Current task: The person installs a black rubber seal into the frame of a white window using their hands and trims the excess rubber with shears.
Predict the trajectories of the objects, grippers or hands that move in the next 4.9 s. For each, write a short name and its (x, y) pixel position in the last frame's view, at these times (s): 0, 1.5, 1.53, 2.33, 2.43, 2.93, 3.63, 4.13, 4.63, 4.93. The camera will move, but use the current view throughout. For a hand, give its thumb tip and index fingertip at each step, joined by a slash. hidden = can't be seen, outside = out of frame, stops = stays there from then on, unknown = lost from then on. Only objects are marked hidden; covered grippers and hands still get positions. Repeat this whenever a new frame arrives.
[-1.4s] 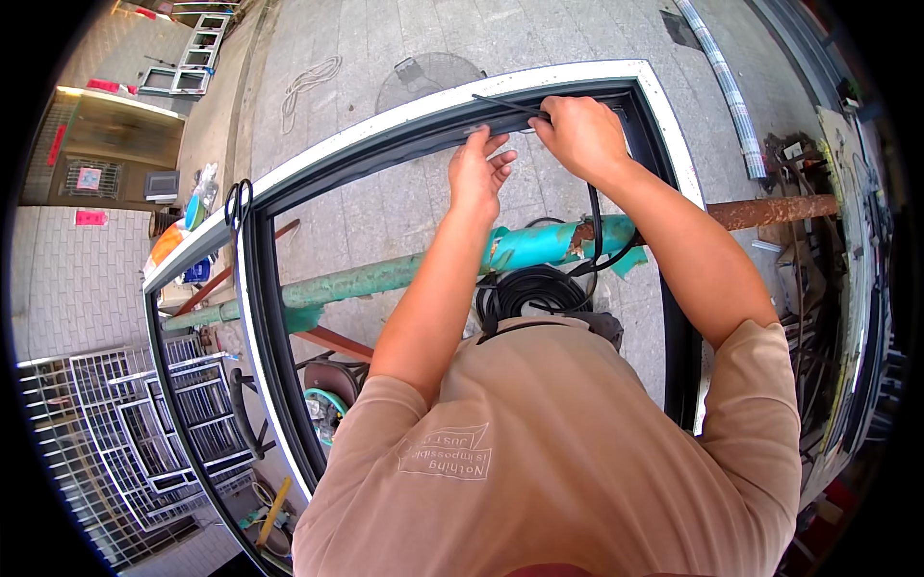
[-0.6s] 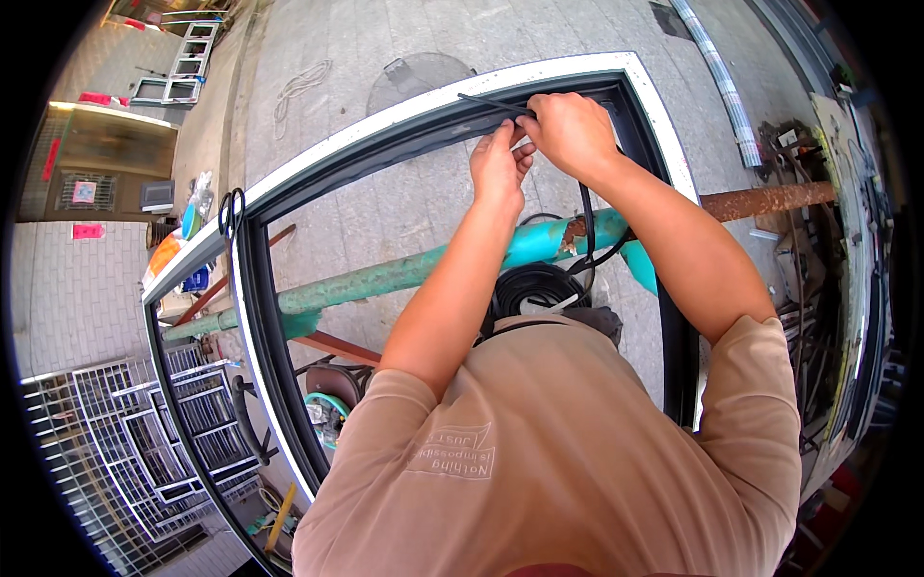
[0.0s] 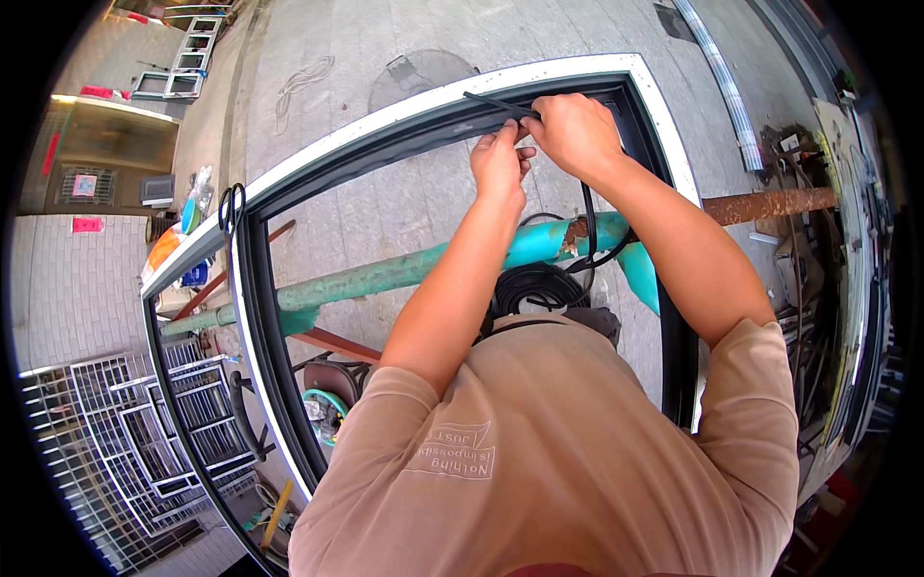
left hand: (509, 121)/(515, 128) (437, 133)/(443, 137) (437, 134)/(444, 138) (401, 144)/(407, 149) (402, 145)/(407, 148) (377, 156)/(382, 155) (348, 167)/(355, 167) (333, 173)/(343, 173) (333, 174)/(342, 178) (338, 169)/(349, 178)

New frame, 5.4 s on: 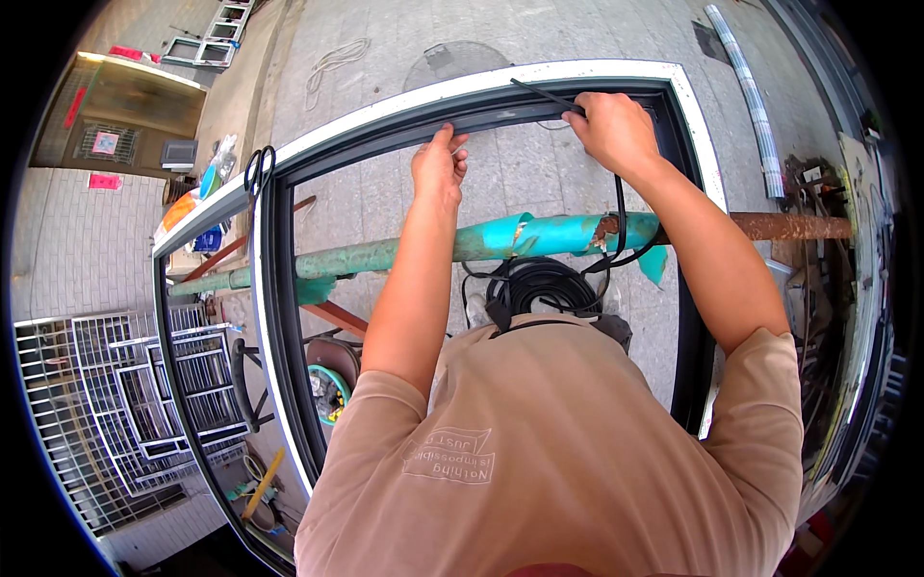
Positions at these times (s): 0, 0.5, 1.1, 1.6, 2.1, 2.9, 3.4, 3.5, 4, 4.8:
black rubber seal strip: (621, 199) (619, 199) (618, 201) (616, 200) (617, 204) (619, 196) (635, 165) (649, 167) (667, 141) (675, 148)
left hand: (448, 126)/(450, 132) (474, 119)/(473, 127) (496, 117)/(496, 124) (518, 115)/(519, 123) (555, 114)/(562, 123) (560, 114)/(571, 126) (566, 115)/(576, 129) (566, 116)/(574, 128) (562, 111)/(564, 119) (574, 107)/(580, 119)
right hand: (570, 119)/(586, 120) (570, 118)/(584, 118) (571, 122)/(583, 118) (570, 119)/(581, 117) (569, 120)/(583, 122) (581, 127)/(596, 130) (642, 195)/(652, 174) (675, 210)/(686, 186) (688, 162)/(693, 152) (705, 160)/(709, 161)

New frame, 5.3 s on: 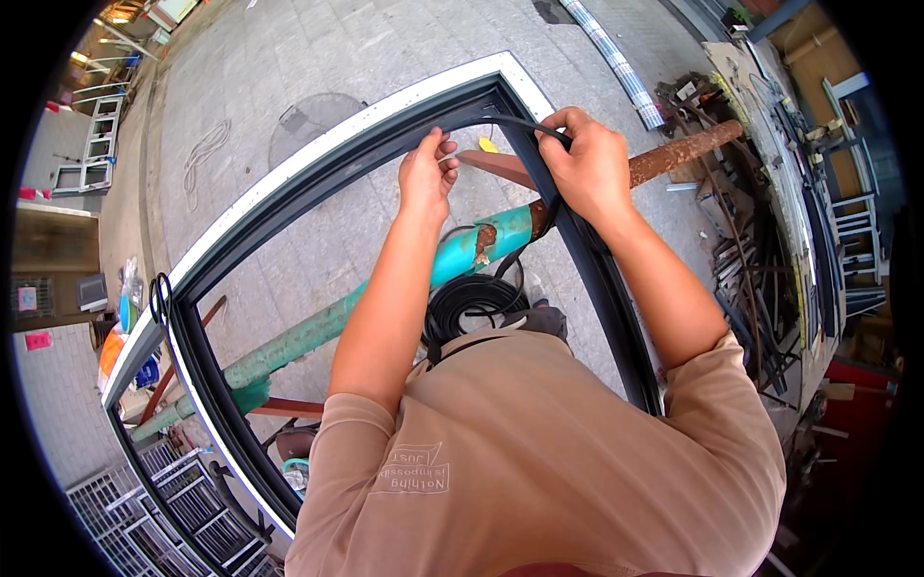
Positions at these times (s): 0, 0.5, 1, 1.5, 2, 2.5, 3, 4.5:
black rubber seal strip: (531, 125) (543, 187) stops
left hand: (436, 128)/(446, 138) (445, 126)/(453, 135) (448, 124)/(457, 132) (465, 117)/(477, 126) (483, 109)/(493, 119) (426, 131)/(444, 139) (410, 136)/(425, 143) (466, 112)/(472, 123)
right hand: (546, 138)/(551, 130) (523, 108)/(528, 100) (521, 106)/(526, 98) (520, 106)/(529, 99) (519, 109)/(526, 100) (518, 110)/(522, 101) stops

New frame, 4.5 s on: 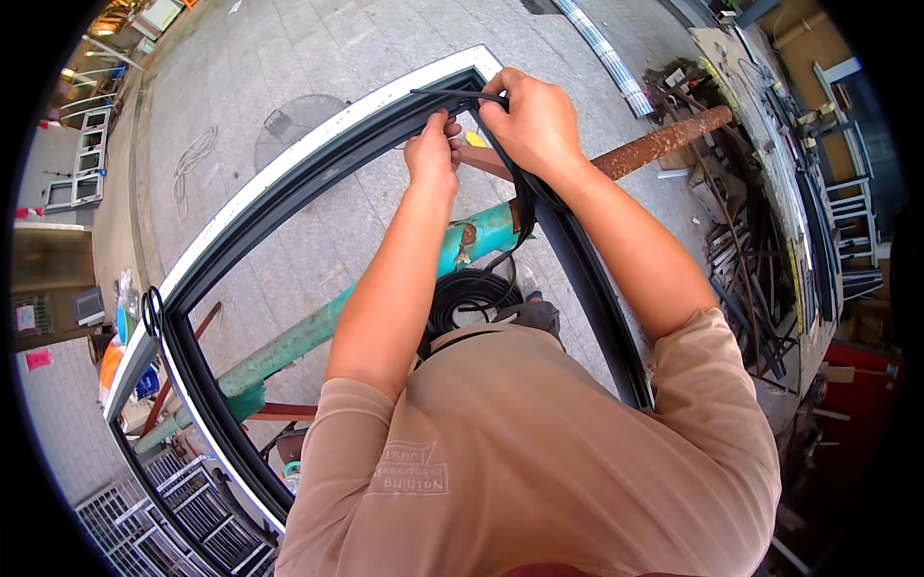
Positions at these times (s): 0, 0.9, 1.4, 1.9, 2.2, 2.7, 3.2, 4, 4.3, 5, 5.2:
black rubber seal strip: (521, 188) (514, 192) (546, 223) (545, 208) stops
black-handled shears: (153, 325) (153, 325) (153, 325) (153, 325) (153, 325) (157, 335) (292, 345) (627, 174) (714, 173) (670, 173) (658, 174)
left hand: (443, 110)/(451, 120) (418, 225)/(415, 214) (176, 361)/(176, 355) (153, 404)/(149, 398) (163, 366)/(153, 368) (162, 375)/(160, 376) (222, 355)/(220, 345) (313, 137)/(308, 114) (311, 132)/(301, 143) (295, 130)/(285, 131) (291, 124)/(282, 128)
right hand: (488, 109)/(494, 97) (492, 116)/(494, 100) (486, 116)/(489, 101) (582, 55)/(598, 47) (566, 74)/(572, 56) (410, 233)/(399, 196) (391, 291)/(386, 249) (570, 207)/(586, 198) (667, 164)/(667, 174) (637, 153)/(643, 164) (634, 152)/(638, 163)

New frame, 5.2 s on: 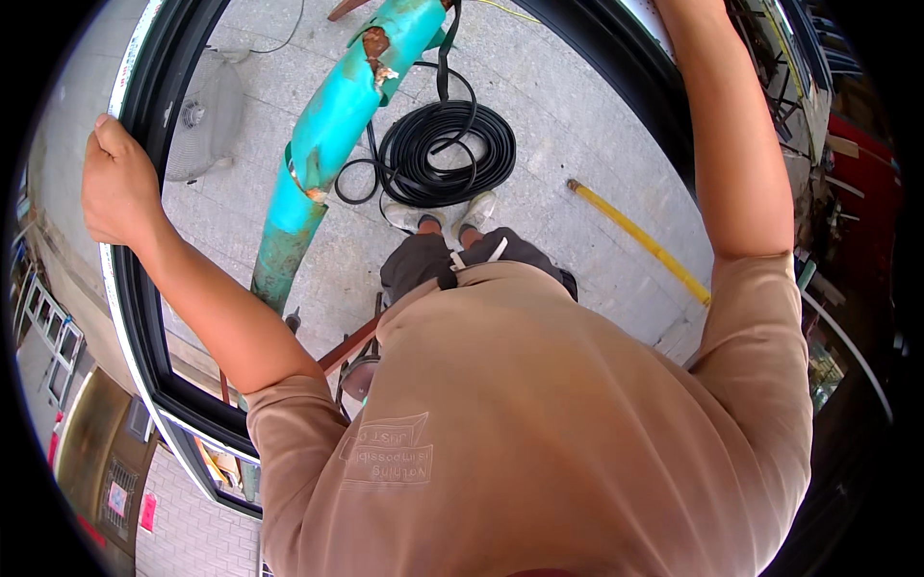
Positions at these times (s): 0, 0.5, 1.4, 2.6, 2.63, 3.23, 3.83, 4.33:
black rubber seal strip: (448, 43) (448, 43) (448, 43) outside outside outside outside outside
black-handled shears: outside outside outside outside outside (499, 0) outside outside
left hand: (103, 120)/(109, 131) (109, 128)/(118, 142) outside outside outside outside outside outside
right hand: outside outside outside (446, 15)/(478, 11) (443, 13)/(476, 11) outside outside outside

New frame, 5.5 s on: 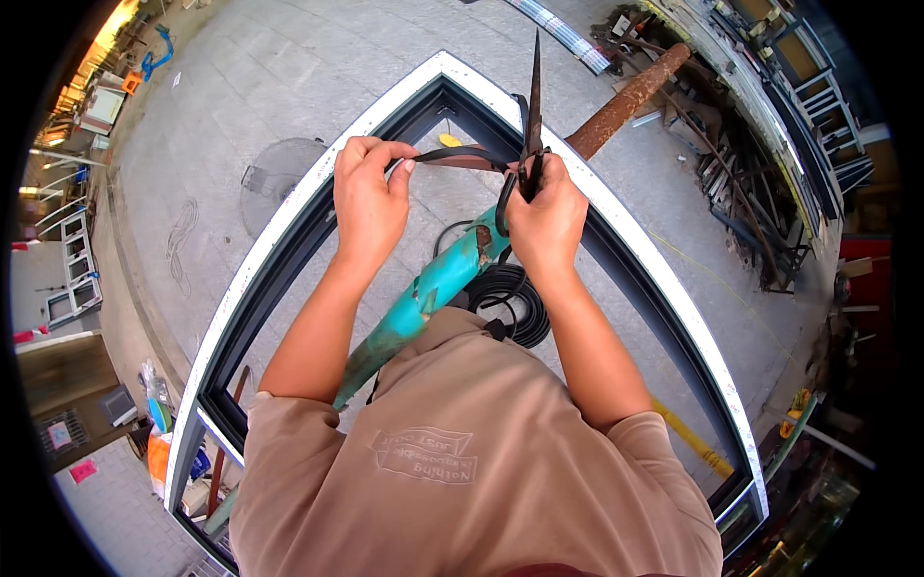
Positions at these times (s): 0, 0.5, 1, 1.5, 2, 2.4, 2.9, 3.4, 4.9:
black rubber seal strip: (465, 151) (445, 143) (476, 156) (479, 184) stops
black-handled shears: (530, 147) (484, 176) (425, 251) (403, 248) (392, 240) stops
left hand: (406, 160)/(405, 148) (411, 148)/(411, 143) (418, 138)/(424, 138) (406, 173)/(426, 145) (405, 186)/(427, 156) (404, 188)/(428, 163) (404, 190)/(424, 167) stops
right hand: (510, 178)/(526, 173) (468, 211)/(498, 196) (407, 272)/(419, 311) (382, 254)/(387, 300) (369, 238)/(373, 278) (370, 236)/(362, 270) (366, 240)/(361, 264) (367, 238)/(372, 265) (361, 239)/(374, 264)

